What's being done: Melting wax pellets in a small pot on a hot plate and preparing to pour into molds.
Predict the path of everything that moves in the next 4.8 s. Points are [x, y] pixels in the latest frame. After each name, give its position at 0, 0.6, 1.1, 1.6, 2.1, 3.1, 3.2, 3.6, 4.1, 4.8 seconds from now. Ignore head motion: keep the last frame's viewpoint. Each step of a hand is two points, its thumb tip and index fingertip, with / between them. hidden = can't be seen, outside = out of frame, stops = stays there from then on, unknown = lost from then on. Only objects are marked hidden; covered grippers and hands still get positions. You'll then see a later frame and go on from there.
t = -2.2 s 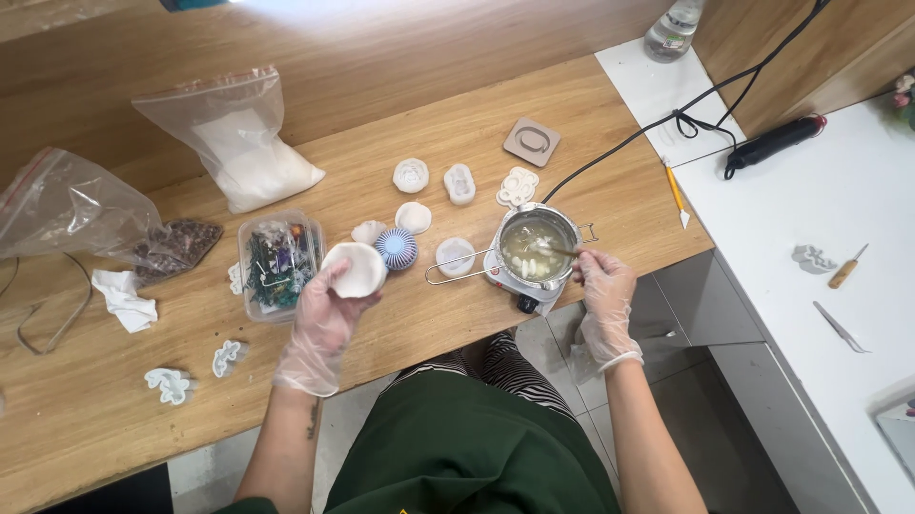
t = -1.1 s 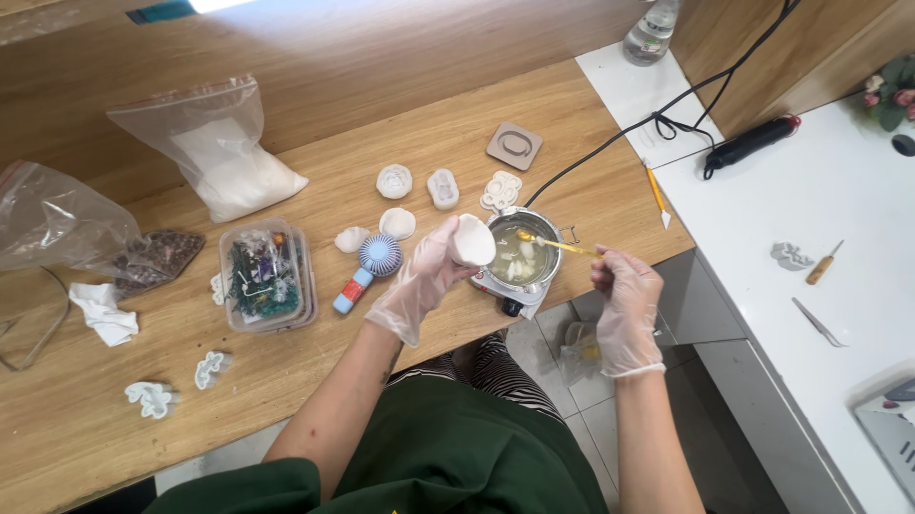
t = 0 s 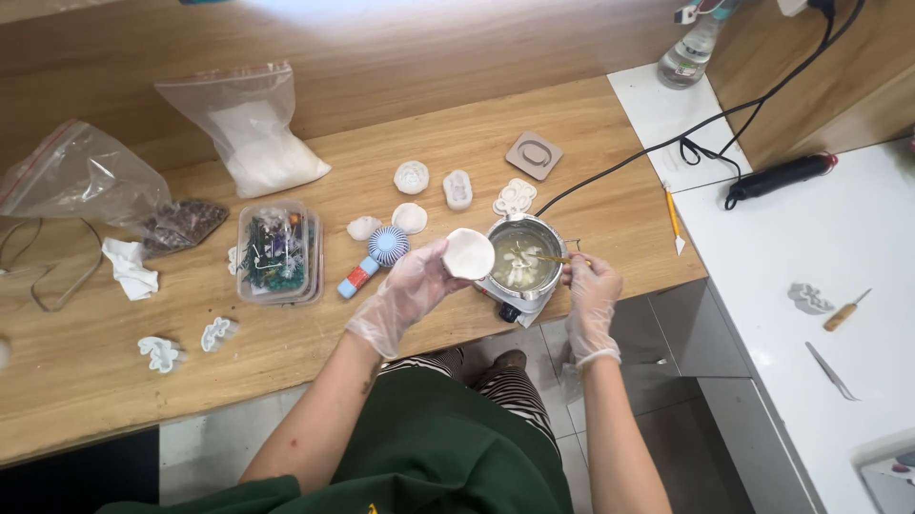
small white bowl-shaped mold: [467, 254] [485, 249] [486, 247] [469, 231] [485, 236] [477, 230] [477, 230] [482, 230] [493, 233] [473, 237]
long gold spoon: [552, 258] [547, 247] [516, 238] [541, 249] [542, 235] [529, 256] [527, 262] [538, 250] [539, 253] [541, 264]
left hand: [443, 236]/[469, 239] [473, 226]/[483, 230] [479, 220]/[488, 238] [452, 209]/[473, 220] [474, 215]/[485, 223] [474, 211]/[477, 214] [472, 212]/[474, 214] [473, 213]/[478, 219] [487, 215]/[494, 221] [464, 219]/[472, 218]
right hand: [576, 254]/[570, 253] [593, 249]/[584, 247] [563, 239]/[554, 238] [570, 250]/[562, 249] [585, 242]/[576, 239] [560, 255]/[554, 254] [553, 261]/[547, 260] [579, 260]/[570, 257] [581, 262]/[574, 260] [578, 273]/[571, 271]

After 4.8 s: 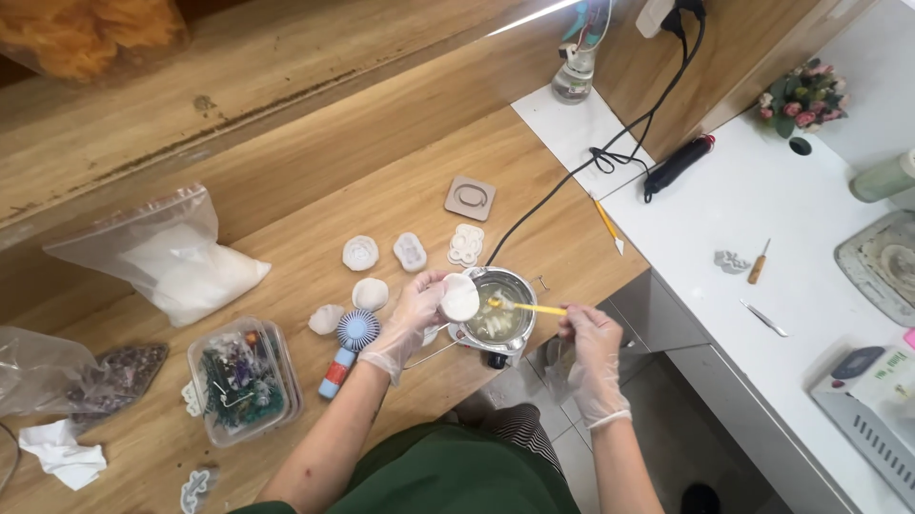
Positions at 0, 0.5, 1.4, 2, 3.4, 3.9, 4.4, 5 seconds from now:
small white bowl-shaped mold: [459, 297] [475, 295] [469, 289] [473, 290] [482, 279] [472, 283] [478, 281] [478, 279]
left hand: [447, 283]/[451, 277] [465, 277]/[476, 276] [460, 284]/[463, 276] [462, 284]/[465, 271] [471, 292]/[473, 255] [466, 289]/[466, 258] stops

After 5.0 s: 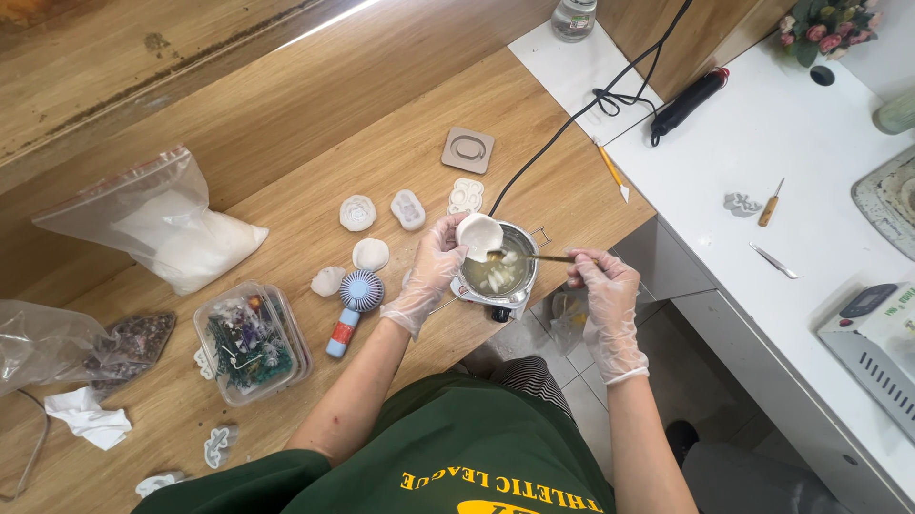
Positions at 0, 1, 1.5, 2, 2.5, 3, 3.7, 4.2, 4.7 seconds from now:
small white bowl-shaped mold: [479, 237] [475, 259] [480, 264] [473, 266] [456, 263] [473, 261] [477, 262] [473, 258] [487, 244]
left hand: [468, 249]/[469, 219] [466, 231]/[472, 239] [476, 232]/[489, 252] [472, 231]/[488, 250] [452, 232]/[462, 249] [477, 219]/[482, 249] [481, 219]/[486, 245] [473, 216]/[489, 242] [484, 223]/[497, 224]
right hand: [579, 254]/[570, 252] [581, 249]/[572, 246] [562, 253]/[553, 248] [581, 249]/[573, 245] [556, 257]/[549, 257] [567, 251]/[557, 248] [575, 246]/[565, 241] [554, 257]/[547, 257] [574, 243]/[565, 240]

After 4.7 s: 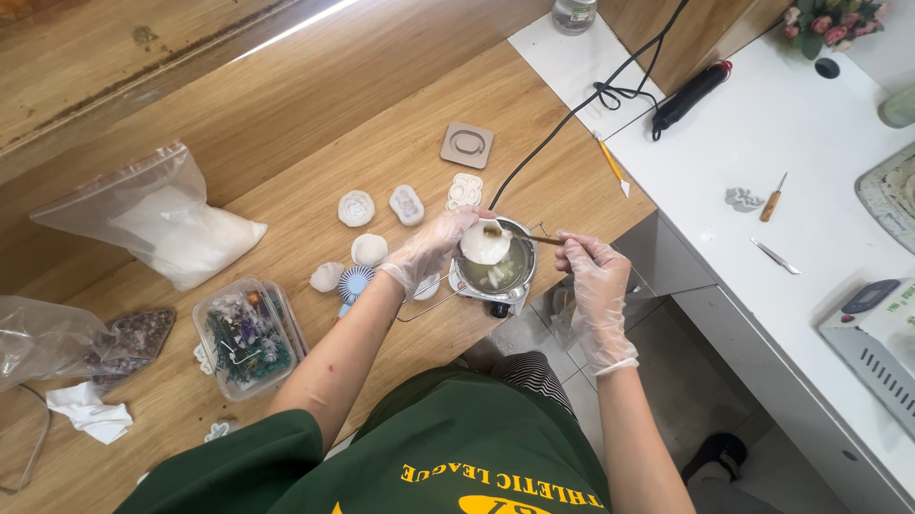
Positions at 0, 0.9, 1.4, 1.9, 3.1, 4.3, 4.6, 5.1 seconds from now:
long gold spoon: [532, 237] [532, 258] [540, 248] [530, 241] [522, 262] [532, 251] [537, 260] [541, 257]
left hand: [481, 221]/[494, 221] [479, 219]/[482, 212] [473, 222]/[470, 231] [482, 222]/[481, 237] [480, 221]/[482, 215] [484, 217]/[487, 214] [481, 216]/[487, 209] [473, 221]/[472, 206]
right hand: [571, 241]/[562, 237] [566, 253]/[559, 252] [581, 248]/[573, 245] [572, 243]/[562, 239] [550, 256]/[543, 256] [575, 253]/[567, 250] [572, 256]/[564, 253] [583, 256]/[575, 254]

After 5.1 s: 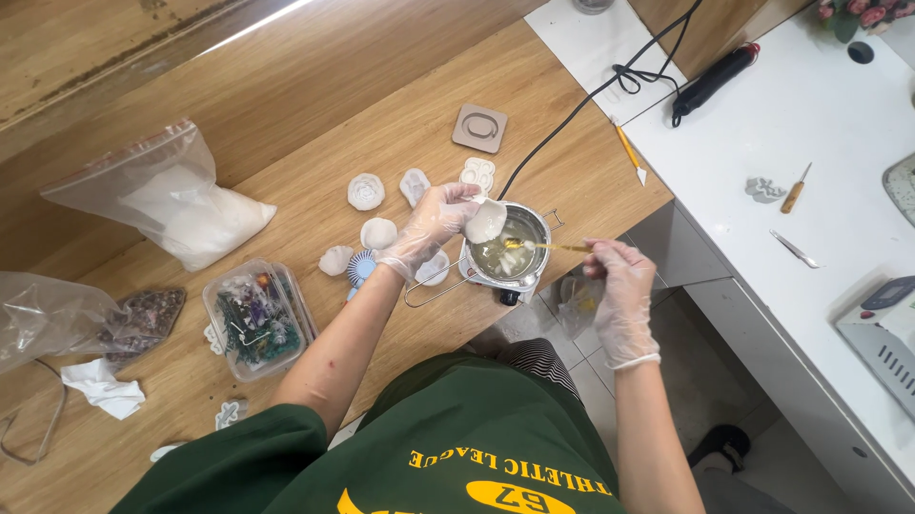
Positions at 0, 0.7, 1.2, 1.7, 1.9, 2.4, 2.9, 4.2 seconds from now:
small white bowl-shaped mold: [485, 220] [492, 221] [488, 225] [483, 236] [486, 236] [488, 233] [492, 222] [517, 214]
long gold spoon: [550, 246] [545, 241] [536, 250] [542, 233] [545, 236] [551, 241] [537, 236] [564, 210]
left hand: [481, 207]/[481, 192] [476, 214]/[489, 191] [475, 214]/[486, 197] [474, 215]/[481, 216] [476, 215]/[484, 218] [474, 219]/[486, 212] [484, 224]/[490, 208] [505, 227]/[501, 215]
right hand: [594, 245]/[586, 243] [594, 241]/[585, 239] [568, 247]/[561, 245] [587, 234]/[578, 232] [588, 236]/[578, 233] [598, 237]/[590, 236] [563, 227]/[555, 227] [608, 197]/[597, 198]

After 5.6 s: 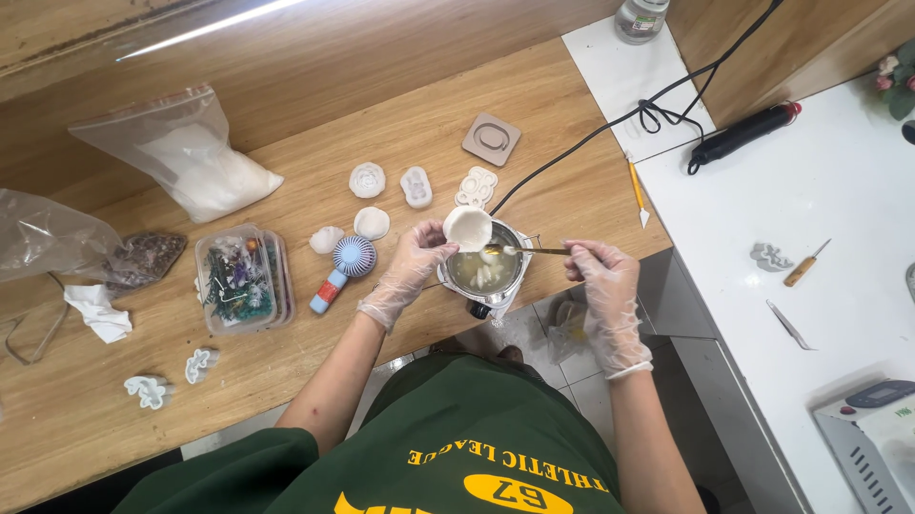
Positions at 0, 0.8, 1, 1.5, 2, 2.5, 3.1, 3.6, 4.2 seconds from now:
right hand: [574, 248]/[565, 244] [575, 250]/[567, 250] [577, 251]/[568, 249] [574, 251]/[565, 247] [539, 250]/[532, 249] [559, 251]/[551, 250] [570, 247]/[561, 246] [577, 249]/[568, 247] [567, 254]/[560, 251]

